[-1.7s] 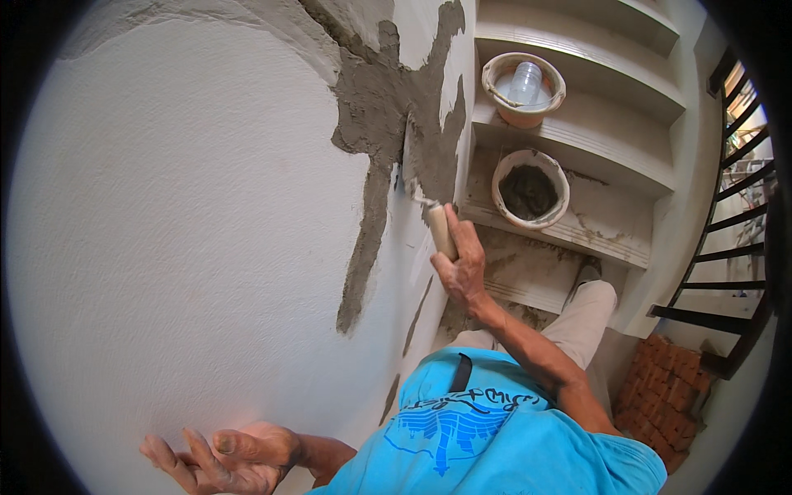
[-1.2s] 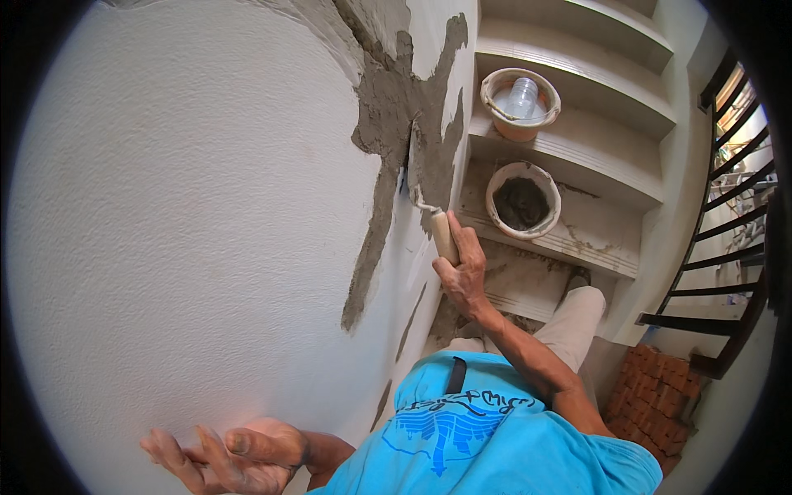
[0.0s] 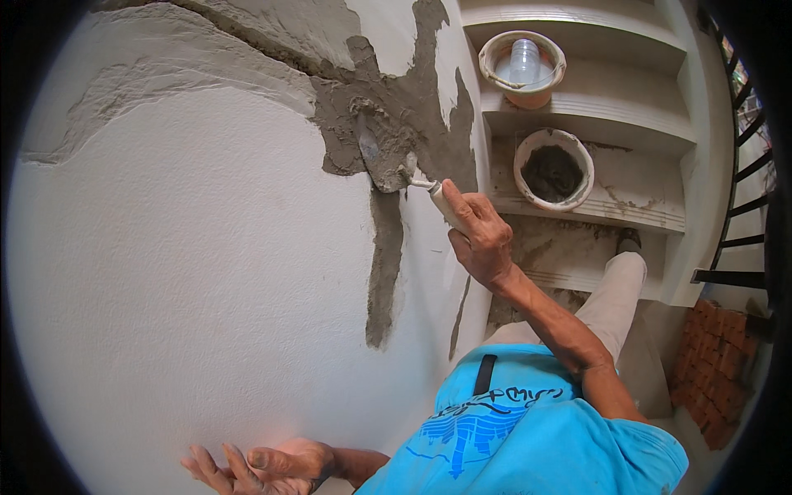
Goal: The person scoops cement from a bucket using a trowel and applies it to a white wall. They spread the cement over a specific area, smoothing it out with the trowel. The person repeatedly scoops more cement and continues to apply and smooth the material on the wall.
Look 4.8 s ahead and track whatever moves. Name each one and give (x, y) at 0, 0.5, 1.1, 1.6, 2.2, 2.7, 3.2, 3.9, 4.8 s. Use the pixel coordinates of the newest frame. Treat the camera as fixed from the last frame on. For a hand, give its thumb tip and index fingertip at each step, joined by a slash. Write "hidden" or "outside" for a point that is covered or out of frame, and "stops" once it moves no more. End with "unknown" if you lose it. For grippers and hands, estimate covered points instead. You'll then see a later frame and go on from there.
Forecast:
metal trowel with wooden handle: (401, 168) (392, 172) (426, 168) (447, 191) (420, 181) (423, 190) (415, 175) (422, 180) (439, 200)
right hand: (464, 228)/(446, 183) (456, 233)/(439, 187) (474, 227)/(462, 183) (491, 247)/(481, 203) (469, 241)/(458, 193) (476, 247)/(464, 201) (471, 236)/(458, 187) (479, 236)/(464, 191) (496, 252)/(481, 210)

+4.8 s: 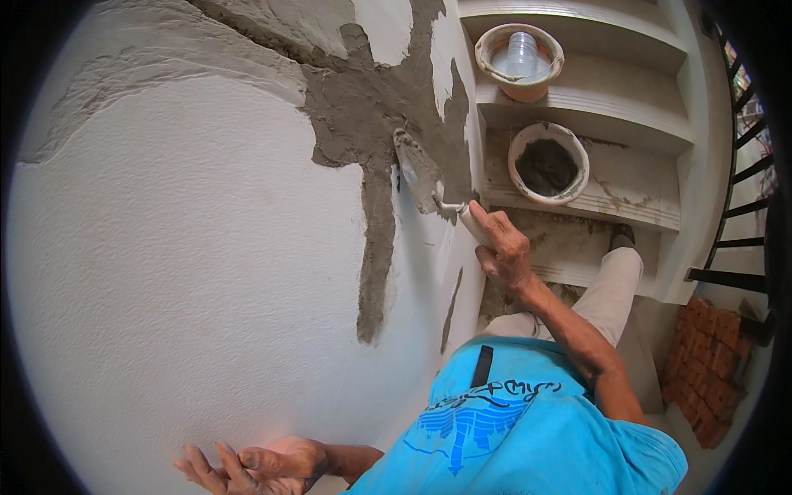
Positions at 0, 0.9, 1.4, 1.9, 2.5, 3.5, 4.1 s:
metal trowel with wooden handle: (432, 194) (420, 178) (412, 177) (425, 168) (424, 163) (402, 154) (411, 148)
right hand: (489, 247)/(474, 205) (473, 235)/(459, 190) (465, 236)/(452, 190) (467, 230)/(463, 182) (464, 226)/(460, 178) (458, 206)/(446, 166) (463, 197)/(450, 158)

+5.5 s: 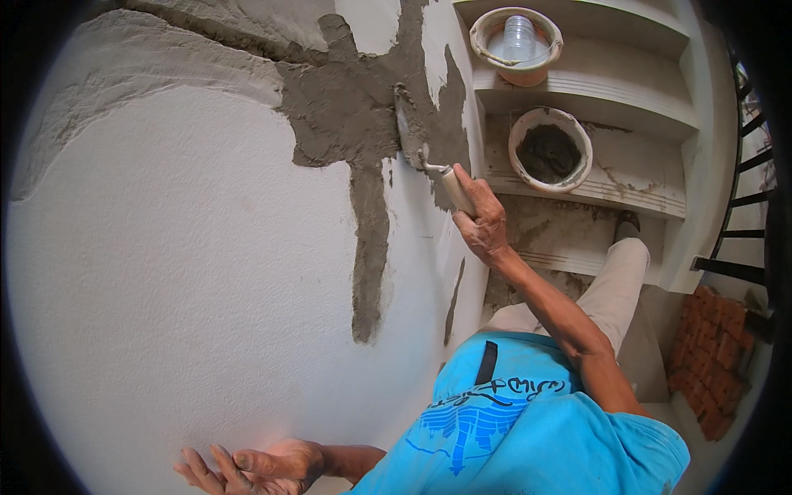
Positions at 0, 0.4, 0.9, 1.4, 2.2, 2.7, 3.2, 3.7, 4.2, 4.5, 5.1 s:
metal trowel with wooden handle: (418, 155) (430, 191) (430, 200) (415, 173) (422, 187) (418, 215) (414, 229) (566, 181) (557, 164) (561, 170) (558, 171)
right hand: (463, 213)/(458, 166) (480, 242)/(468, 198) (479, 249)/(469, 206) (462, 229)/(454, 183) (468, 245)/(461, 197) (468, 266)/(458, 217) (473, 276)/(458, 230) (603, 221)/(594, 192) (574, 147)/(576, 147) (568, 148)/(571, 149) (566, 152)/(564, 148)

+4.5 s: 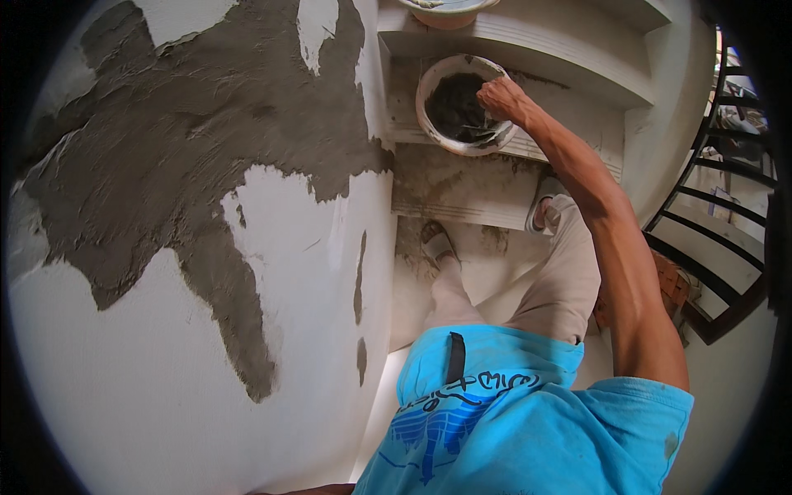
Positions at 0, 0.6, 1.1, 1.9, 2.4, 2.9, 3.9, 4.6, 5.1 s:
metal trowel with wooden handle: (480, 126) (477, 128) (475, 126) (489, 135) (444, 142) (358, 173) (304, 179) (299, 169) (320, 179)
right hand: (491, 103)/(494, 104) (488, 107)/(486, 103) (491, 108)/(489, 102) (541, 145)/(519, 139) (502, 193)/(472, 167) (406, 228)/(394, 182) (354, 243)/(347, 198) (360, 232)/(350, 183) (369, 242)/(365, 195)

